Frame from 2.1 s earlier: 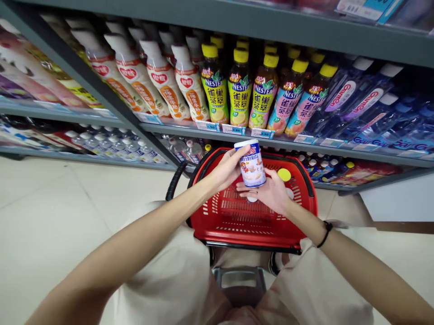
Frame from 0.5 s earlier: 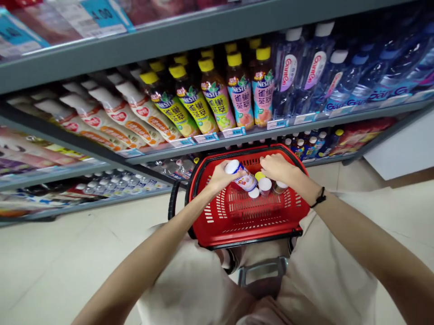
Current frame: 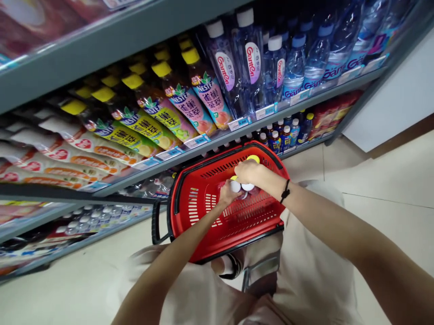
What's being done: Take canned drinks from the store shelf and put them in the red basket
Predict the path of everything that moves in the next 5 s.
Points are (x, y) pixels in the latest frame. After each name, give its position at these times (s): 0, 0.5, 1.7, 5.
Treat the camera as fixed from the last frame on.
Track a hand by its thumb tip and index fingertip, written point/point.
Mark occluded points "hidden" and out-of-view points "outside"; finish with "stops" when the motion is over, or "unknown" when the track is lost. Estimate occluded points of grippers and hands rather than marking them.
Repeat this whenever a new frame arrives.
left hand: (244, 191)/(233, 185) (236, 197)/(234, 181) (208, 201)/(209, 193) (211, 214)/(198, 188)

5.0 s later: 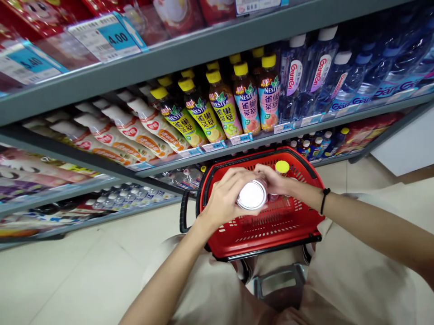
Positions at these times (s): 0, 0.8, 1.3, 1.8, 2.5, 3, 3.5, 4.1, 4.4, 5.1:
red can with yellow lid: (253, 194) (242, 163) (239, 165) (249, 172) (246, 176) (247, 176) (247, 172) (233, 168) (226, 173) (235, 164)
left hand: (265, 206)/(261, 178) (247, 180)/(234, 160) (226, 165)/(242, 169) (245, 176)/(252, 175) (246, 176)/(251, 176) (255, 179)/(249, 171) (256, 180)/(247, 163) (230, 165)/(234, 164) (214, 158)/(231, 159) (212, 156)/(225, 154)

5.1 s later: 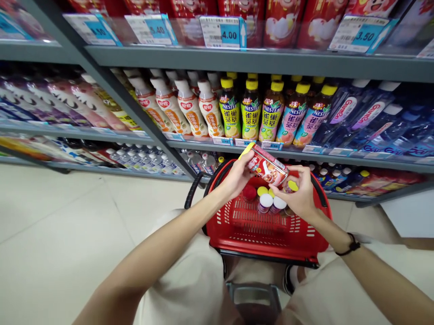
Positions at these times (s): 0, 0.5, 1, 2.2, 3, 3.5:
red can with yellow lid: (266, 166) (262, 165) (260, 170) (265, 175) (264, 170) (264, 181)
left hand: (253, 151)/(259, 154) (255, 152)/(258, 155) (253, 150)/(258, 152) (256, 154)/(260, 167) (255, 151)/(259, 156) (262, 176)/(256, 170)
right hand: (271, 187)/(288, 170) (270, 183)/(276, 170) (274, 181)/(270, 187) (282, 169)/(261, 195) (274, 187)/(278, 169) (272, 193)/(277, 187)

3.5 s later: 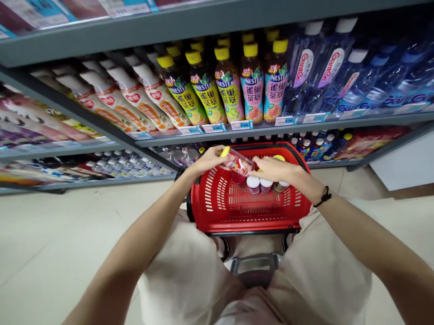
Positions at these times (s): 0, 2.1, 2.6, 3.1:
red can with yellow lid: (237, 162) (243, 190) stops
left hand: (234, 158)/(231, 153) (246, 189)/(242, 188) (229, 164)/(229, 162) (231, 174)/(228, 171)
right hand: (248, 173)/(254, 166) (267, 172)/(273, 172) (270, 169)/(275, 169) (289, 31)/(280, 53)

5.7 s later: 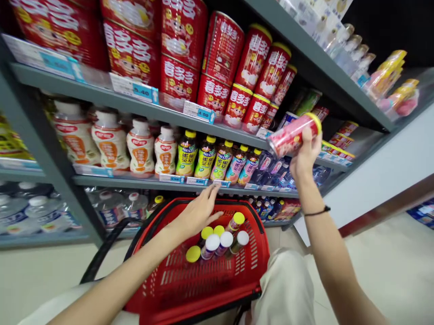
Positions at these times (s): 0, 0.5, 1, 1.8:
red can with yellow lid: (294, 135) (228, 219) (231, 224) (219, 211)
left hand: (220, 210)/(219, 187) (226, 228)/(234, 206) (233, 237)/(235, 210) (231, 214)/(218, 200)
right hand: (305, 130)/(304, 122) (232, 201)/(227, 209) (232, 210)/(228, 215) (229, 205)/(223, 212)

